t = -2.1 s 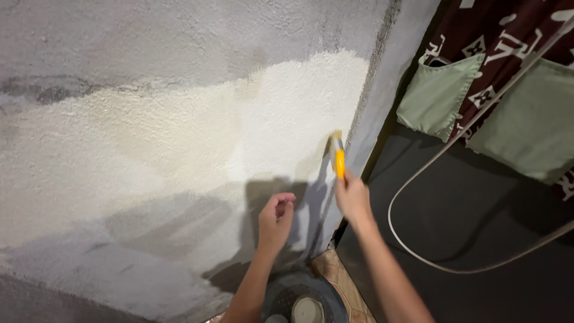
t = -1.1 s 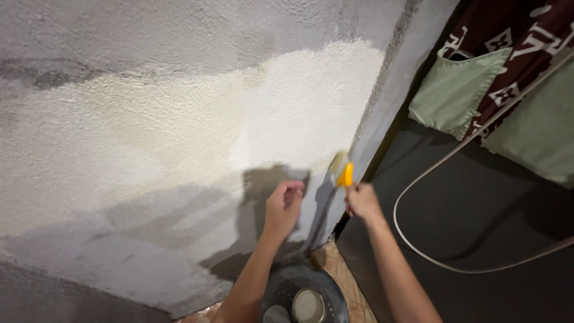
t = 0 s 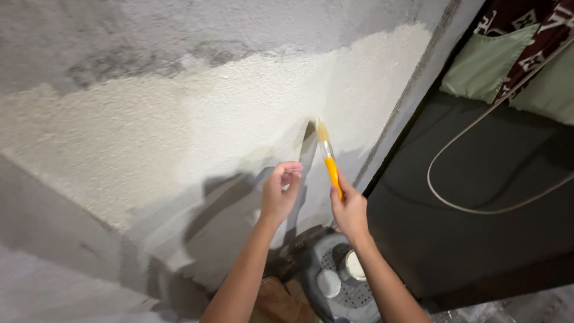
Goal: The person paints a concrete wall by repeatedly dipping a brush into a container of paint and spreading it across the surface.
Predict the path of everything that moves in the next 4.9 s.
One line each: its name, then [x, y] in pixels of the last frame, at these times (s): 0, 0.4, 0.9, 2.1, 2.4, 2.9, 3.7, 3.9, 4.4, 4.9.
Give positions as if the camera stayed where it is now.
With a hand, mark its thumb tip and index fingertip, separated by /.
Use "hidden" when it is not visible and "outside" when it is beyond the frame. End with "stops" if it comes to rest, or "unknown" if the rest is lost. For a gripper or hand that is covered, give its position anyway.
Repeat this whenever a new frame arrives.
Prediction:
yellow-handled paintbrush: [330, 161] [309, 216] [371, 270] [379, 285] [383, 286] [389, 296] [359, 236] [315, 216] [219, 232] [195, 242]
left hand: [297, 172]/[299, 166] [302, 190]/[305, 180] [339, 235]/[335, 217] [365, 288]/[361, 270] [367, 287]/[364, 270] [368, 287]/[365, 271] [312, 236]/[304, 224] [274, 230]/[266, 217] [206, 252]/[209, 242] [194, 270]/[197, 260]
right hand: [330, 191]/[335, 176] [319, 233]/[320, 216] [377, 290]/[382, 283] [390, 298]/[387, 292] [393, 302]/[392, 289] [404, 313]/[392, 310] [379, 255]/[364, 260] [337, 235]/[320, 230] [235, 259]/[232, 236] [198, 273]/[205, 247]

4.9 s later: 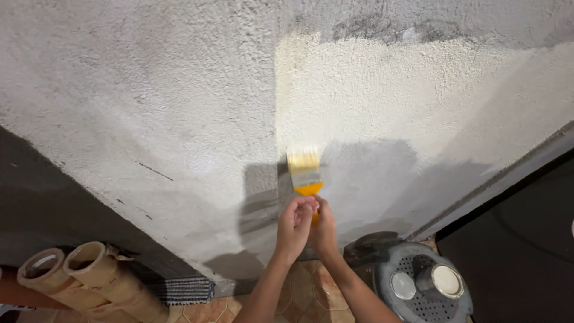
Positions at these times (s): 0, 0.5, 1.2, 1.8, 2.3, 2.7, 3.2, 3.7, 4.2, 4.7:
yellow-handled paintbrush: [309, 188] [293, 197] [300, 181] [308, 184] [313, 166] [317, 170] [325, 176] [329, 155] [329, 153] [317, 159]
left hand: [310, 207]/[313, 201] [317, 204]/[320, 196] [319, 200]/[321, 192] [301, 202]/[300, 193] [305, 197]/[302, 190] [308, 202]/[306, 194] [315, 201]/[313, 193] [324, 204]/[322, 196] [324, 202]/[322, 194] [317, 202]/[314, 194]
right hand: [304, 213]/[316, 194] [298, 229]/[298, 211] [323, 200]/[319, 197] [327, 209]/[318, 186] [328, 191]/[325, 168] [333, 190]/[326, 175] [341, 192]/[332, 180] [346, 180]/[336, 161] [347, 177]/[340, 156] [333, 180]/[328, 159]

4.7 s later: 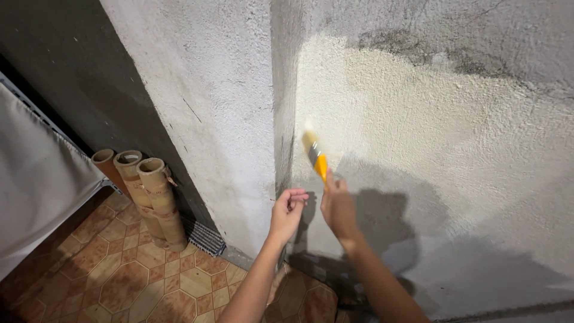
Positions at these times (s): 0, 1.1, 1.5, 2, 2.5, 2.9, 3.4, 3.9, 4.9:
yellow-handled paintbrush: [321, 164] [326, 203] [342, 197] [331, 207] [329, 191] [325, 203] [313, 187] stops
left hand: [301, 199]/[303, 192] [300, 189]/[303, 187] [303, 187]/[308, 184] [295, 192]/[301, 189] [287, 195]/[293, 194] [285, 190]/[292, 188] [281, 195]/[287, 194] [277, 191]/[283, 189] [277, 197]/[284, 195]
right hand: [327, 189]/[331, 168] [330, 221]/[337, 213] [339, 214]/[340, 215] [329, 217]/[321, 228] [326, 201]/[318, 212] [323, 210]/[317, 223] [309, 198]/[305, 206] [313, 197]/[306, 203] [311, 195]/[305, 200]

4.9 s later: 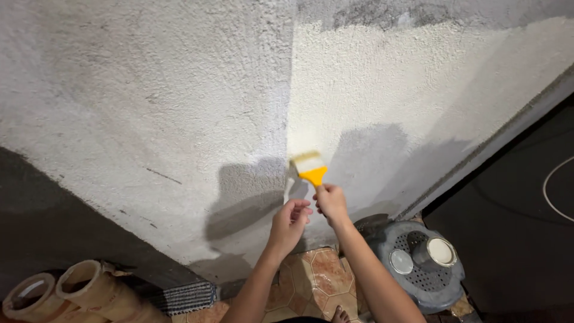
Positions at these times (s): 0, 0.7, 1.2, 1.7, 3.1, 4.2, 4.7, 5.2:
yellow-handled paintbrush: [314, 175] [316, 215] [316, 179] [313, 177] [310, 188] [299, 194] [312, 187] [311, 191]
left hand: [305, 210]/[308, 205] [305, 207]/[308, 202] [303, 210]/[306, 205] [302, 208]/[304, 203] [320, 206]/[321, 200] [284, 204]/[286, 199] [295, 209]/[297, 203] [298, 213]/[299, 208]
right hand: [319, 188]/[314, 195] [317, 217]/[317, 229] [318, 201]/[324, 188] [316, 198]/[317, 190] [315, 208]/[319, 205] [307, 211]/[307, 202] [323, 205]/[320, 194] [324, 204]/[321, 194]

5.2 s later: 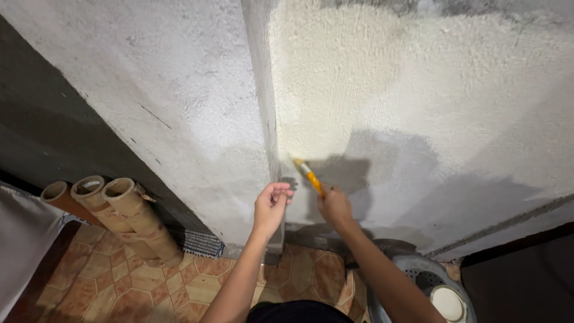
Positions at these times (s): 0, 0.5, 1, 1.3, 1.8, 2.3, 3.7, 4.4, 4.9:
yellow-handled paintbrush: [311, 178] [314, 176] [315, 179] [316, 178] [309, 169] [314, 179] [296, 159] [300, 155] [344, 190]
left hand: [285, 191]/[288, 187] [297, 195]/[300, 191] [293, 195]/[297, 190] [294, 191]/[299, 186] [298, 193]/[302, 189] [297, 192]/[301, 188] [287, 201]/[290, 196] [291, 202]/[296, 198] [316, 201]/[320, 198]
right hand: [320, 194]/[320, 184] [324, 192]/[323, 186] [324, 195]/[324, 187] [326, 190]/[326, 184] [321, 189]/[321, 180] [326, 190]/[325, 184] [300, 181]/[302, 170] [305, 179]/[308, 169] [348, 202]/[346, 203]

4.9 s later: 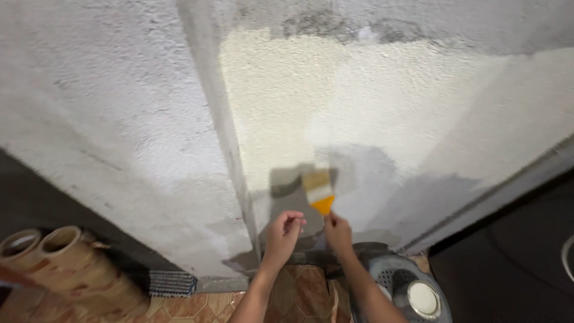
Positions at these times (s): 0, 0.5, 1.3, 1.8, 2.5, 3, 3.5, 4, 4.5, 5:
yellow-handled paintbrush: [322, 203] [346, 181] [392, 272] [427, 315] [420, 310] [424, 318] [417, 303] [362, 213] [336, 219] [354, 179]
left hand: [297, 220]/[301, 216] [309, 217]/[314, 215] [362, 252]/[366, 249] [402, 285]/[404, 274] [397, 288]/[401, 280] [398, 287]/[404, 278] [386, 268]/[391, 262] [334, 223]/[338, 222] [302, 215]/[306, 213] [306, 214]/[310, 212]
right hand: [327, 214]/[326, 215] [348, 199]/[339, 200] [393, 287]/[385, 287] outside outside outside outside/[416, 319] [361, 243]/[372, 222] [340, 244]/[342, 223] [350, 209]/[358, 186]

